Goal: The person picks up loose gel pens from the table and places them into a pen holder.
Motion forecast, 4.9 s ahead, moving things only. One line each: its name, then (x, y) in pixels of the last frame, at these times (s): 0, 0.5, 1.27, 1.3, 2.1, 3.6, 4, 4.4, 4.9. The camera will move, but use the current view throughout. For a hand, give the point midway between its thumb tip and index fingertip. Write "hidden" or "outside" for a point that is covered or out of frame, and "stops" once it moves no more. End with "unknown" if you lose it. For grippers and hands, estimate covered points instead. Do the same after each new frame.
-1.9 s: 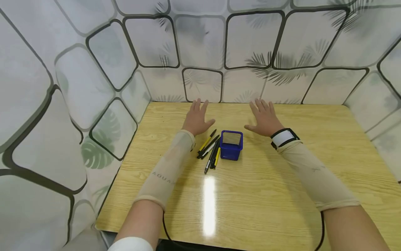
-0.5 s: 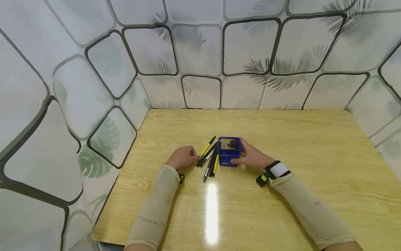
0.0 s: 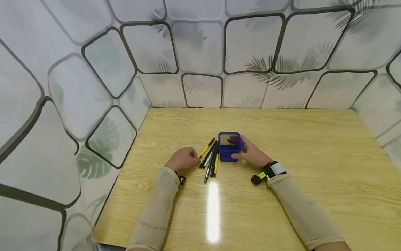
yellow pen with black grip: (206, 150) (196, 123) (218, 138) (218, 138) (217, 140) (226, 141) stops
left hand: (198, 161) (191, 135) (209, 131) (210, 132) (212, 131) (210, 121) (208, 135) (198, 153) (200, 163)

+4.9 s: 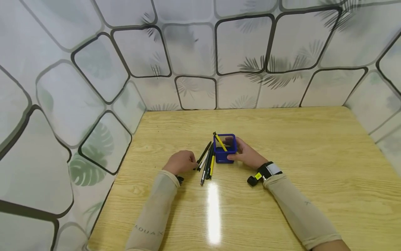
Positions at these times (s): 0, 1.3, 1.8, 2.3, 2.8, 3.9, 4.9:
slim black pen: (203, 155) (201, 112) (211, 112) (217, 116) (214, 137) (221, 146) hidden
left hand: (196, 165) (198, 130) (203, 129) (204, 130) (206, 130) (203, 129) (205, 161)

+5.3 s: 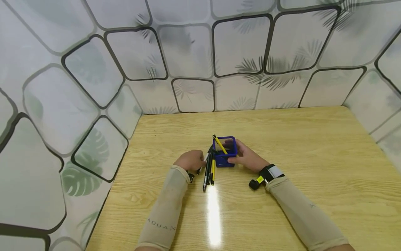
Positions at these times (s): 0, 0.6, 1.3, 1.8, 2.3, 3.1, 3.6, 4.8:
white pen with black grip: (205, 158) (200, 147) (204, 126) (211, 136) (213, 142) (220, 145) stops
left hand: (204, 164) (198, 154) (199, 131) (203, 134) (208, 137) (203, 141) (205, 158) (204, 170)

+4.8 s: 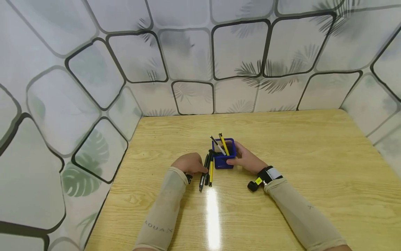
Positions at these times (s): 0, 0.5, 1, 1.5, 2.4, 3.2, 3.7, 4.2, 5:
black pen with silver band: (204, 174) (198, 160) (195, 131) (206, 137) (221, 144) stops
black gel pen: (207, 170) (207, 170) (207, 170) (207, 170) (207, 170) (207, 170) (203, 167) (203, 166) (194, 128)
left hand: (203, 171) (199, 161) (195, 139) (202, 136) (197, 121) (201, 158) (202, 169) (201, 171) (196, 132)

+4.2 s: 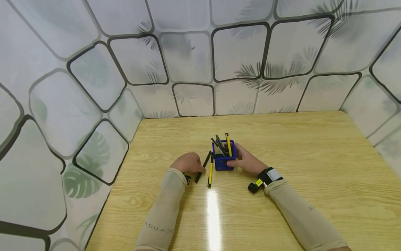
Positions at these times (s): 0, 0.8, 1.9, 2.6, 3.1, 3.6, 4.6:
black gel pen: (203, 167) (195, 129) (211, 145) (217, 147) stops
left hand: (202, 172) (197, 134) (207, 138) (196, 123) (202, 144) (209, 172) (208, 174)

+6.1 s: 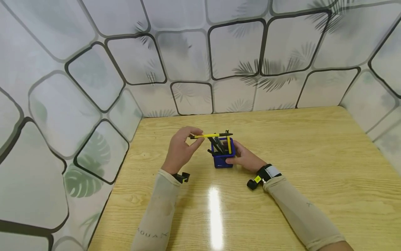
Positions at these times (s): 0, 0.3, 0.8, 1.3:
yellow pen with black grip: (211, 135) (209, 140) (210, 139) (215, 146)
left hand: (204, 136) (205, 134) (207, 133) (198, 124)

